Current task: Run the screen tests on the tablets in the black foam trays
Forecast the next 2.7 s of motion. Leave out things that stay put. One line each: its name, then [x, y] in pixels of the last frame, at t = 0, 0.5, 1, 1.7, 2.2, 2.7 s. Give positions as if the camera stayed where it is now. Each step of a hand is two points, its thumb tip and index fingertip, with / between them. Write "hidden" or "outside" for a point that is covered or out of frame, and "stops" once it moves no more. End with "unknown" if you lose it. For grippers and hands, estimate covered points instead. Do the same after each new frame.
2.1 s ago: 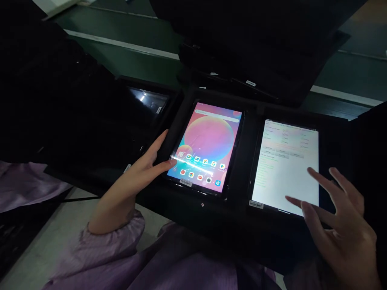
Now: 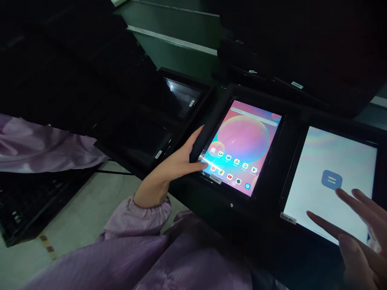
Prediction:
left hand: [211, 164]/[205, 124] [210, 163]/[205, 126] [213, 160]/[202, 127] [213, 147]/[204, 129] [202, 123]/[209, 125] [204, 128]/[206, 129]

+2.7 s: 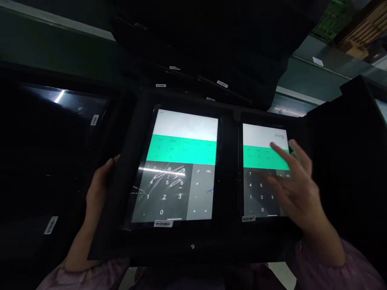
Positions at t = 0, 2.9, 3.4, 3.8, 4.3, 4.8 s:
left hand: [126, 157]/[133, 154] [146, 169]/[138, 132] [150, 168]/[139, 133] [150, 169]/[139, 134] [155, 172]/[140, 133] [147, 166]/[138, 134]
right hand: [272, 175]/[258, 173] [198, 176]/[183, 172] [205, 168]/[194, 170] [195, 178]/[184, 176] [217, 158]/[207, 161] [210, 162]/[203, 162]

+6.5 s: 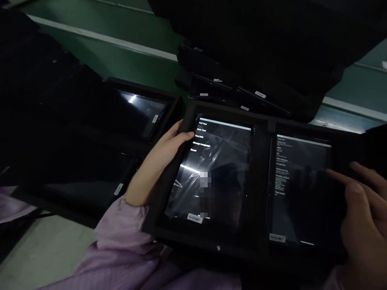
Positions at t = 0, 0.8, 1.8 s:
left hand: [196, 130]/[194, 119] [195, 138]/[196, 123] [201, 126]/[195, 105]

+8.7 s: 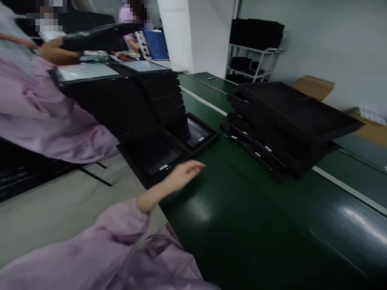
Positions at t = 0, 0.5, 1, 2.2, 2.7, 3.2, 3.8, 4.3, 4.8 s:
black foam tray with two tablets: [171, 144] [175, 145] [199, 197] [237, 232] [239, 230] [243, 222] [251, 216] [251, 214] [252, 212]
left hand: [202, 166]/[203, 165] [135, 155]/[134, 157] [145, 171]/[150, 164] [245, 185]/[247, 166] [251, 183]/[251, 165] [206, 183]/[203, 168] [223, 178]/[220, 160] [222, 176]/[219, 159] [222, 163]/[222, 160]

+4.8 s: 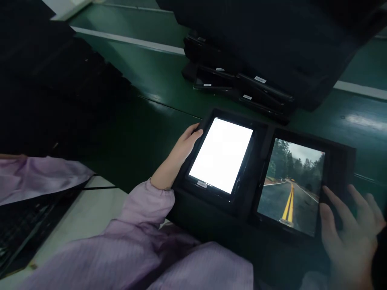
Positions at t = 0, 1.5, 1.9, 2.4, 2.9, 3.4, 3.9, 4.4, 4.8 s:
left hand: [200, 130]/[202, 125] [200, 162]/[188, 139] [198, 163]/[188, 139] [206, 164]/[187, 138] [196, 169]/[191, 141] [198, 172]/[191, 141] [198, 171]/[190, 141] [195, 168]/[188, 142] [189, 145]/[191, 136]
right hand: [320, 203]/[318, 188] [306, 220]/[307, 212] [294, 221]/[283, 211] [292, 221]/[283, 216] [268, 217]/[263, 211] [277, 216]/[270, 213] [284, 217]/[275, 212] unknown

